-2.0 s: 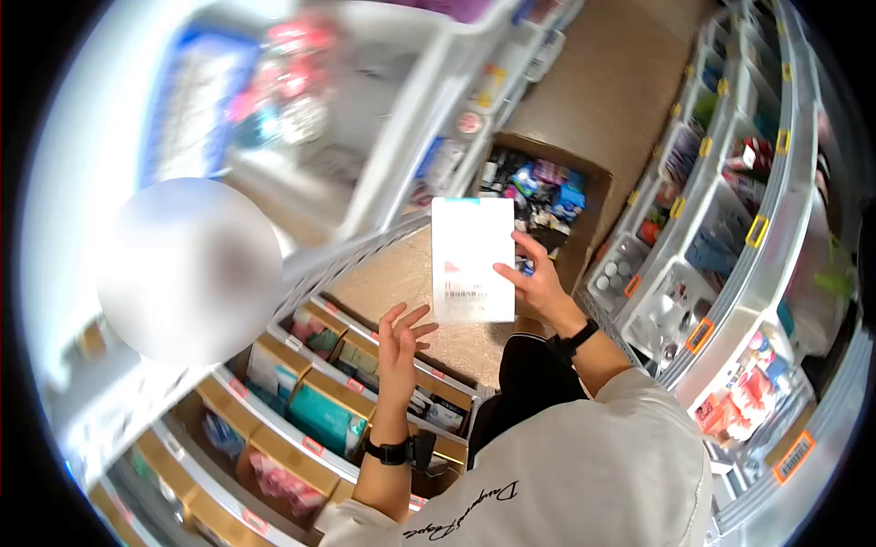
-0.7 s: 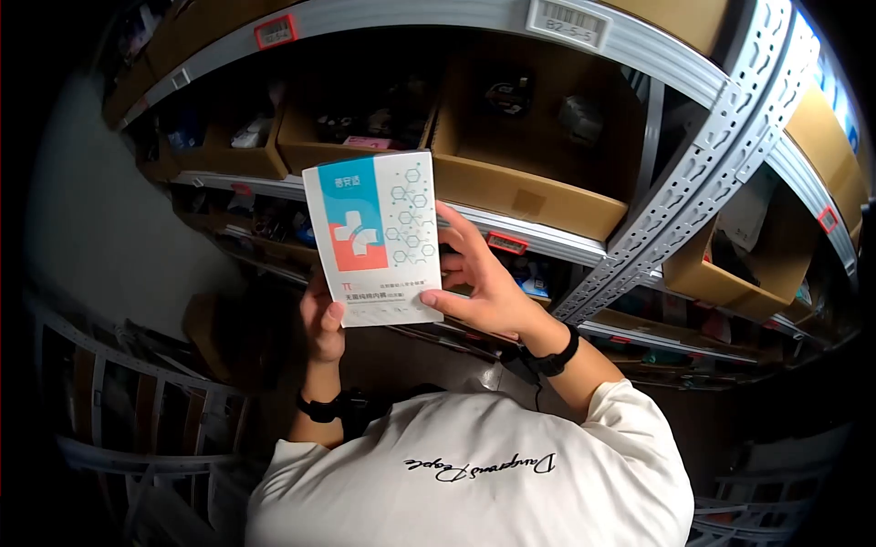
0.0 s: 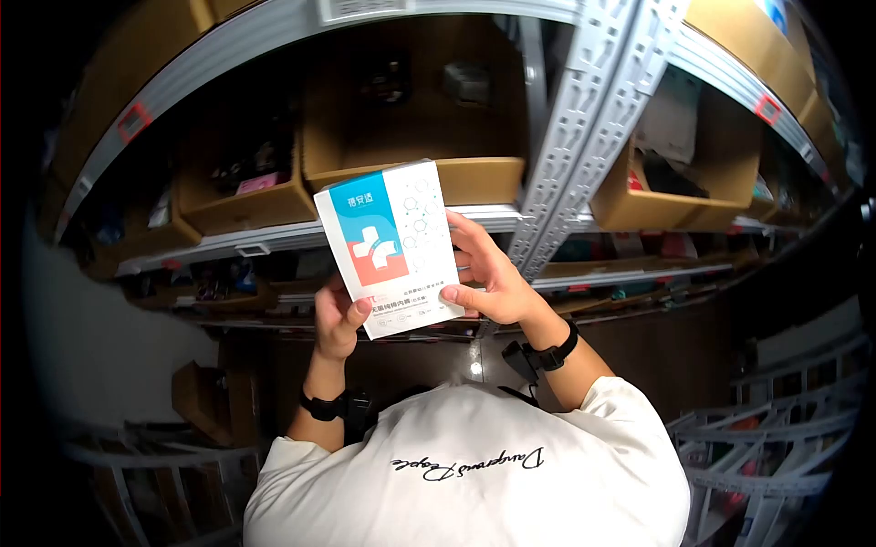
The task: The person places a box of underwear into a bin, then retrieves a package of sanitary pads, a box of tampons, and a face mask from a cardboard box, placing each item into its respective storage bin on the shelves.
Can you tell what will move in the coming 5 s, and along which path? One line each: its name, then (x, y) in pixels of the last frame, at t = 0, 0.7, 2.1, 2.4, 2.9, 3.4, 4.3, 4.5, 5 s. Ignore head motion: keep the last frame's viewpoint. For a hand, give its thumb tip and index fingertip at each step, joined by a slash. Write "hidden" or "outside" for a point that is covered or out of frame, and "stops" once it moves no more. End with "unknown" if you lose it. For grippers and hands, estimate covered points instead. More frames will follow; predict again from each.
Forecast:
white and teal underwear box: (390, 249) (600, 257) (608, 323) (610, 329) (635, 319) (681, 350) (706, 300) (673, 264) (637, 256)
white and teal underwear box: hidden hidden (744, 300) (744, 300) (744, 300) (681, 307) (725, 320) (722, 319) (701, 302)
cardboard bin of underwear packs: (641, 260) (641, 260) (586, 250) (592, 266) (595, 280) (599, 271) stops
left hand: (365, 300)/(369, 263) (612, 299)/(597, 257) (620, 322)/(613, 310) (621, 327)/(615, 314) (650, 313)/(645, 304) (643, 295)/(626, 266) (666, 328)/(666, 309) (662, 331)/(666, 309) (660, 297)/(661, 279)
right hand: (444, 291)/(443, 209) (662, 309)/(670, 248) (613, 275)/(612, 261) (628, 318)/(626, 312) (645, 332)/(643, 323) (702, 353)/(713, 339) (733, 312)/(748, 292) (706, 281)/(717, 258) (668, 266)/(670, 254)

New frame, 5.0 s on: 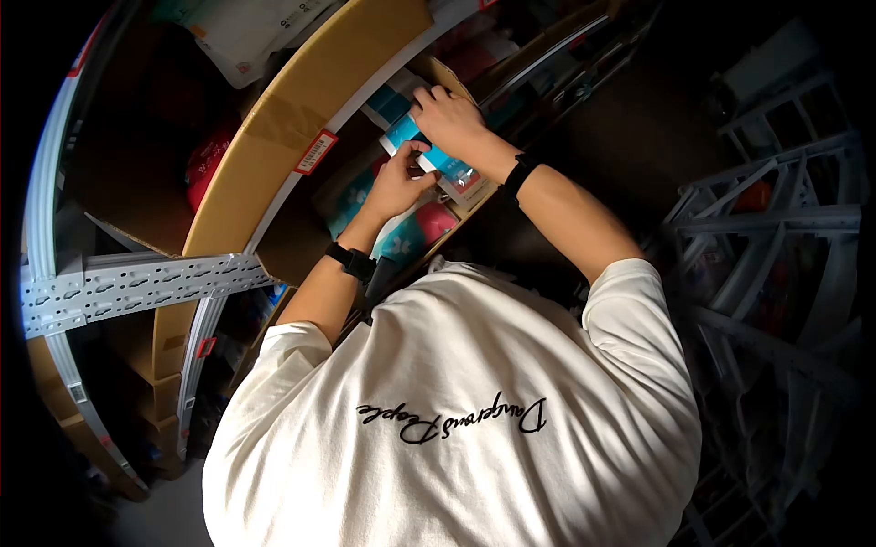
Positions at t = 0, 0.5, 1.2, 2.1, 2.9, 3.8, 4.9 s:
white and teal underwear box: (407, 131) (435, 135) (440, 134) (431, 126) (445, 135) (454, 138) (454, 138)
white and teal underwear box: (452, 167) (464, 167) (479, 162) (463, 153) (479, 164) (499, 171) (499, 171)
white and teal underwear box: hidden (414, 119) (419, 119) (376, 141) (401, 163) (416, 111) (427, 104)
cardboard bin of underwear packs: (379, 185) (379, 185) (379, 185) (379, 185) (379, 185) (382, 182) (390, 199)
left hand: (438, 174)/(428, 149) (405, 145)/(384, 143) (389, 140)/(383, 111) (360, 161)/(343, 147) (368, 176)/(352, 171) (406, 126)/(385, 96) (397, 203)/(367, 183)
right hand: (433, 119)/(423, 105) (426, 158)/(446, 131) (430, 171)/(439, 129) (439, 173)/(439, 129) (446, 181)/(450, 143) (478, 187)/(495, 178) (494, 202)/(485, 197)

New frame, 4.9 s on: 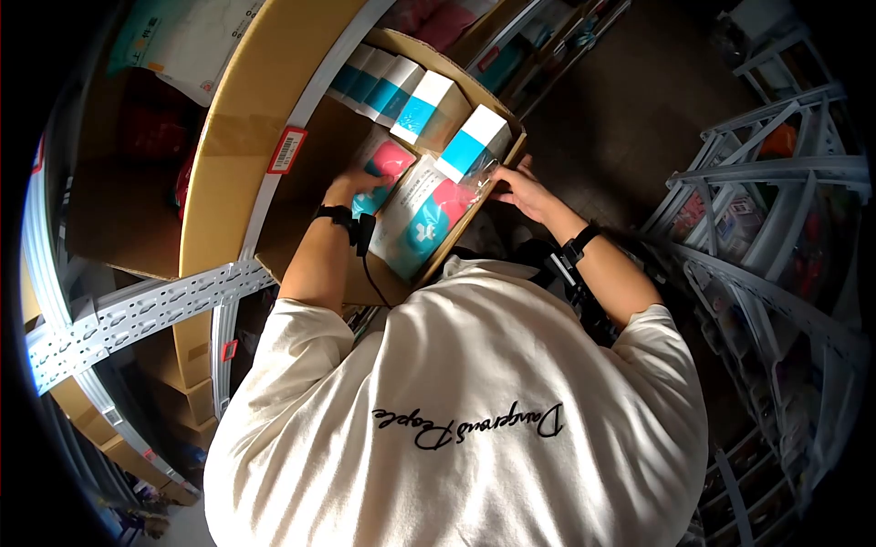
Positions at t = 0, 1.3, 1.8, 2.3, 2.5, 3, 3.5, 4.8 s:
white and teal underwear box: (428, 109) (422, 95) (427, 92) (417, 94) stops
white and teal underwear box: (474, 145) (474, 145) (474, 145) (460, 127) (455, 131) (423, 158) (421, 160) (381, 103)
cardboard bin of underwear packs: (390, 178) (390, 161) (390, 160) (388, 162) (390, 161) (386, 164) (385, 168) (359, 168)
left hand: (395, 181)/(366, 165) (413, 106)/(408, 89) (424, 111)/(410, 98) (430, 127)/(409, 126) (420, 129)/(407, 137) (396, 175)/(384, 174) (402, 179)/(393, 195) (350, 245)/(335, 243)
right hand: (491, 167)/(483, 162) (479, 158)/(498, 140) (479, 158)/(514, 141) (476, 158)/(508, 140) (476, 158)/(510, 140) (477, 156)/(496, 139) (477, 155)/(485, 140) (424, 152)/(464, 128)

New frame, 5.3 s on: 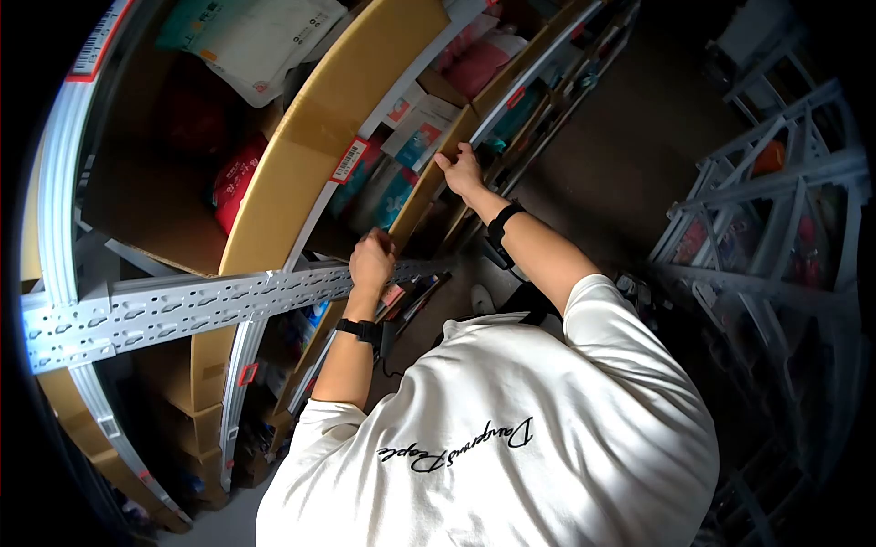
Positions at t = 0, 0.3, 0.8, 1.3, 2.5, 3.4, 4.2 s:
black Kotex sanitary pad pack: hidden hidden hidden hidden (674, 315) (407, 289) (226, 441)
left hand: (391, 241)/(385, 239) (397, 232)/(389, 233) (532, 217)/(526, 212) (618, 283)/(626, 280) (654, 315)/(679, 297) (353, 277)/(376, 240) (236, 464)/(223, 440)
right hand: (434, 153)/(457, 140) (464, 208)/(468, 203) (610, 315)/(611, 314) (625, 337)/(626, 348) (679, 323)/(664, 322) (437, 295)/(436, 223) (221, 439)/(199, 413)

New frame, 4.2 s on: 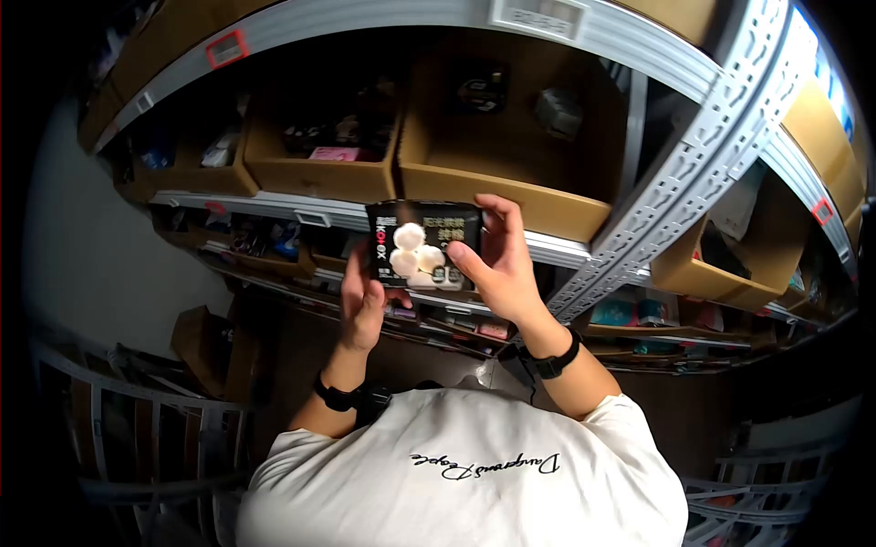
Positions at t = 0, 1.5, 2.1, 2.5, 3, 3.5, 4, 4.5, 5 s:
black Kotex sanitary pad pack: (426, 246) (387, 211) (260, 231) (235, 232) (234, 229) (236, 241) (252, 259) (259, 257) (278, 266)
left hand: (377, 272)/(380, 229) (348, 227)/(353, 194) (256, 231)/(242, 202) (218, 233)/(206, 229) (226, 240)/(211, 239) (240, 230)/(239, 205) (259, 238)/(256, 222) (270, 224)/(261, 216) (254, 209)/(244, 216)
right hand: (449, 244)/(474, 196) (408, 223)/(419, 186) (284, 254)/(301, 201) (250, 289)/(275, 188) (236, 277)/(274, 174) (246, 214)/(292, 182) (271, 242)/(299, 191) (298, 257)/(297, 186) (312, 255)/(313, 192)

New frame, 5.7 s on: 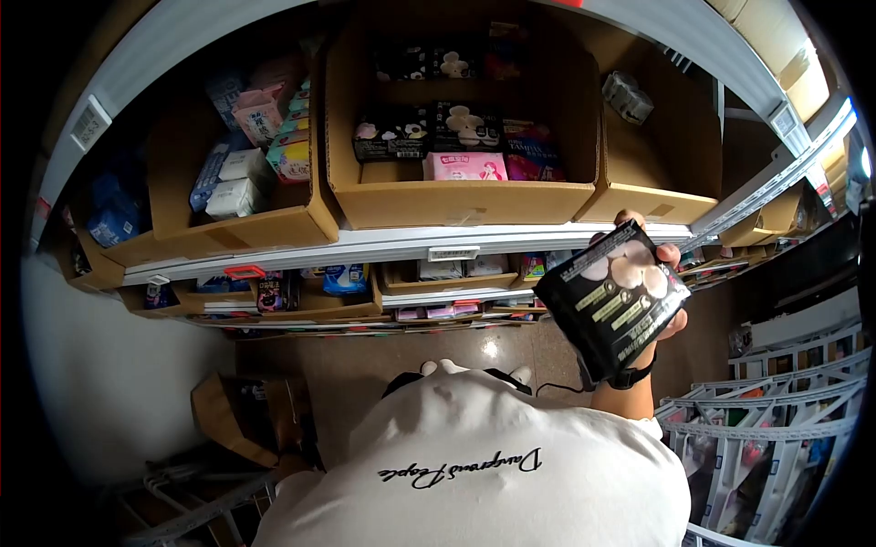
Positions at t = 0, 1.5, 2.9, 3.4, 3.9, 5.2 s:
black Kotex sanitary pad pack: (612, 298) (535, 120) (456, 93) (484, 59) hidden hidden
cardboard bin of sanitary pads: (463, 130) (477, 187) (459, 160) (480, 116) (660, 200) hidden
left hand: (304, 419)/(306, 420) (448, 310)/(439, 284) (451, 297)/(436, 283) (453, 200)/(441, 180) (664, 320)/(672, 313) (723, 397)/(723, 394)
right hand: (669, 325)/(664, 237) (570, 157)/(606, 74) (480, 124)/(502, 81) (591, 291)/(585, 265) (682, 334)/(677, 326) (650, 443)/(643, 447)

